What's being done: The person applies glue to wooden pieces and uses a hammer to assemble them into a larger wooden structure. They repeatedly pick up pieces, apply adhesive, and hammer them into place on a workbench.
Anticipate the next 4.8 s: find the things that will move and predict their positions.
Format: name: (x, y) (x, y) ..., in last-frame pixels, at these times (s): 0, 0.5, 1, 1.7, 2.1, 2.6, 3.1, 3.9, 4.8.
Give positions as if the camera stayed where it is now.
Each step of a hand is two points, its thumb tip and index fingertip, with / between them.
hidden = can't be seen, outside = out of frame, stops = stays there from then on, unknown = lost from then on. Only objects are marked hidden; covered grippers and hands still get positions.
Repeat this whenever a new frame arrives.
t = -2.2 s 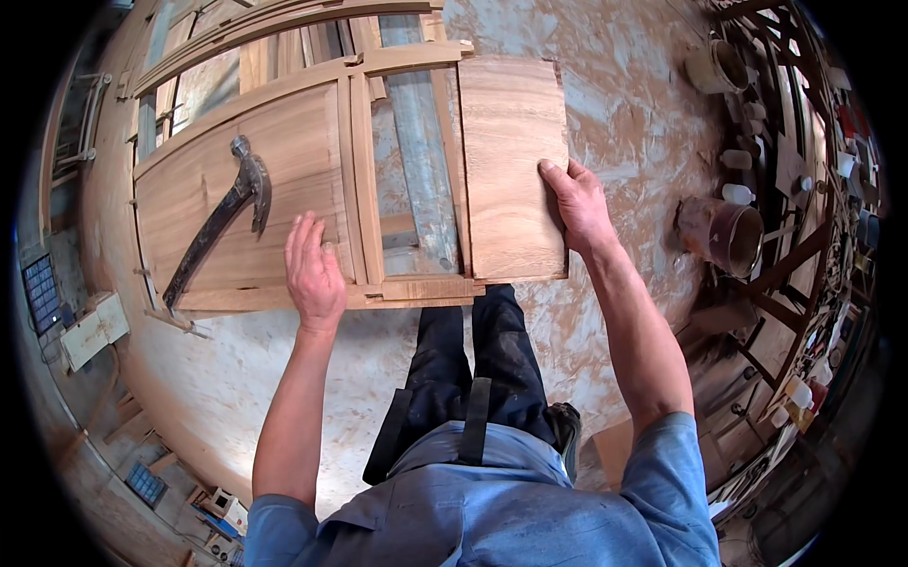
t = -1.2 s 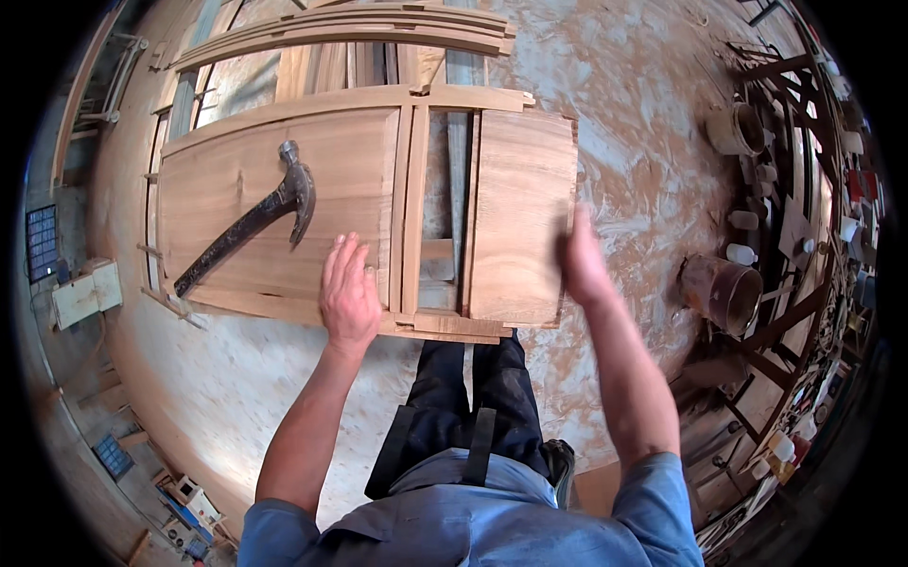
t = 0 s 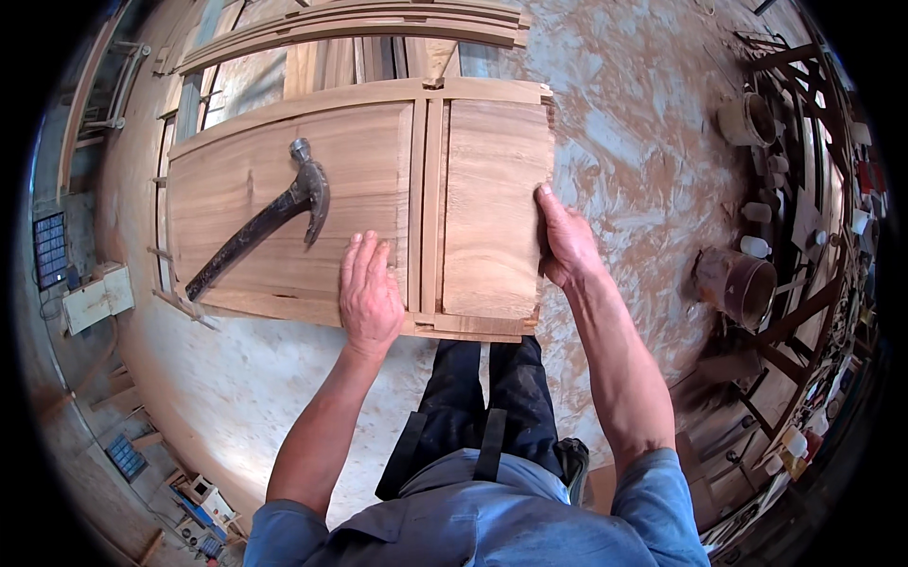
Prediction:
claw hammer: (270, 218) (270, 218) (270, 218) (287, 212) (472, 277) (606, 305) (590, 253) (660, 228) (648, 182)
small wooden panel: (495, 210) (496, 210) (495, 214) (494, 214) (494, 214) (494, 214) (499, 220) (565, 233) (526, 101)
large wooden frame-and-panel assembly: (352, 206) (352, 206) (352, 206) (352, 206) (352, 206) (352, 206) (341, 221) (357, 270) (350, 114)
left hand: (383, 274)/(384, 243) (385, 271)/(387, 243) (386, 269)/(386, 243) (270, 241)/(264, 219) (433, 337)/(442, 290) (304, 327)/(289, 284) (287, 322)/(284, 304) (150, 360)/(144, 330) (172, 66)/(165, 84)
right hand: (545, 182)/(520, 199) (544, 182)/(517, 198) (541, 190)/(531, 207) (374, 357)/(376, 349) (412, 345)/(432, 299) (577, 309)/(578, 315) (562, 259)/(570, 260) (643, 208)/(632, 214) (618, 159)/(619, 183)

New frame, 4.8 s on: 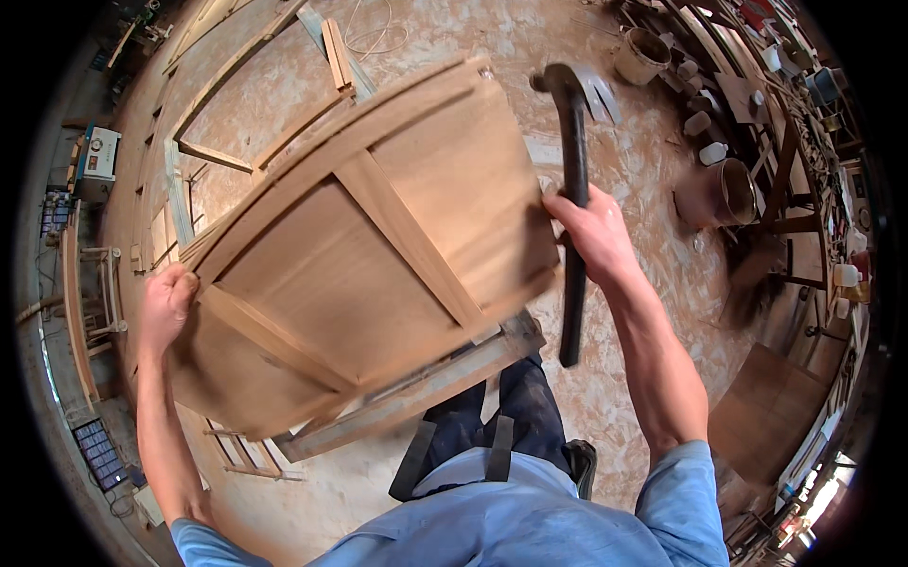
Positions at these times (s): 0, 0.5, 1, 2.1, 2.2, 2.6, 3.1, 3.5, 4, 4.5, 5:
claw hammer: (576, 198) (587, 269) (589, 267) (604, 255) (604, 254) (603, 254) (607, 254) (641, 256) (629, 285) (633, 281) (632, 277)
small wooden panel: (468, 198) (505, 277) (507, 274) (504, 267) (503, 267) (497, 268) (493, 269) stops
large wooden frame-and-panel assembly: (355, 262) (417, 321) (420, 318) (441, 303) (441, 304) (441, 302) (442, 299) (429, 306) stops
left hand: (194, 275)/(191, 289) (299, 291)/(287, 307) (304, 286)/(293, 299) (487, 273)/(432, 231) (487, 272)/(433, 229) (486, 271)/(431, 225) (488, 277)/(431, 227) (485, 276)/(427, 225) stops
right hand: (547, 199)/(558, 212) (569, 265)/(576, 278) (572, 261)/(576, 272) (581, 248)/(587, 258) (581, 248)/(585, 257) (580, 248)/(585, 259) (583, 248)/(587, 261) (623, 251)/(620, 258) (618, 275)/(615, 295) (621, 265)/(618, 286) (618, 257)/(617, 279)

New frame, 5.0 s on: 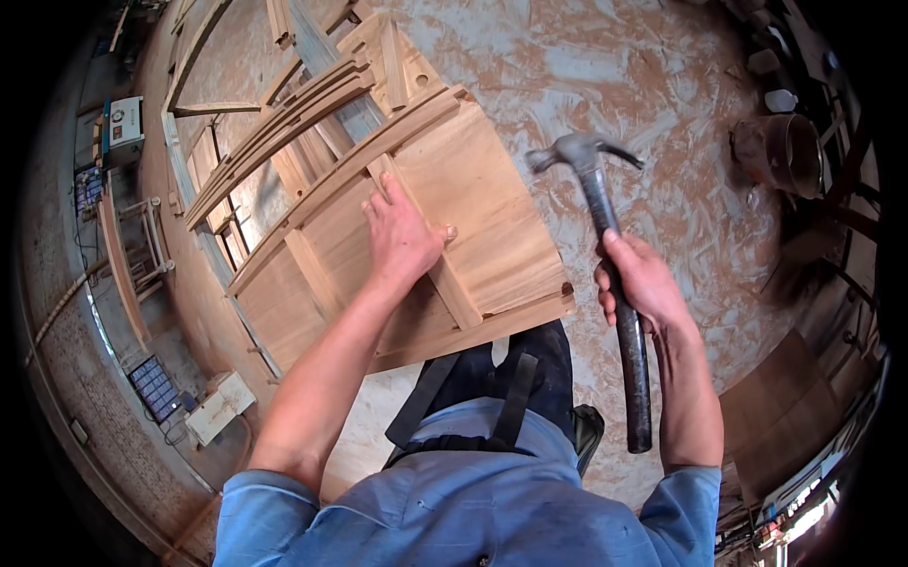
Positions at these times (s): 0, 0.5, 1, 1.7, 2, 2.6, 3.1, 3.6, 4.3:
claw hammer: (614, 265) (616, 250) (610, 238) (595, 215) (576, 226) (594, 217) (566, 225) (577, 230) (595, 299)
left hand: (443, 229)/(380, 176) (443, 230)/(381, 179) (440, 231)/(378, 180) (440, 233)/(379, 182) (439, 233)/(380, 181) (438, 234)/(380, 181) (439, 235)/(381, 182) (435, 238)/(381, 179) (424, 267)/(385, 187)
right hand: (608, 229)/(605, 255) (603, 211)/(599, 239) (592, 199)/(590, 227) (579, 165)/(579, 198) (558, 180)/(562, 211) (572, 166)/(574, 198) (543, 182)/(550, 210) (553, 180)/(557, 208) (587, 259)/(588, 287)

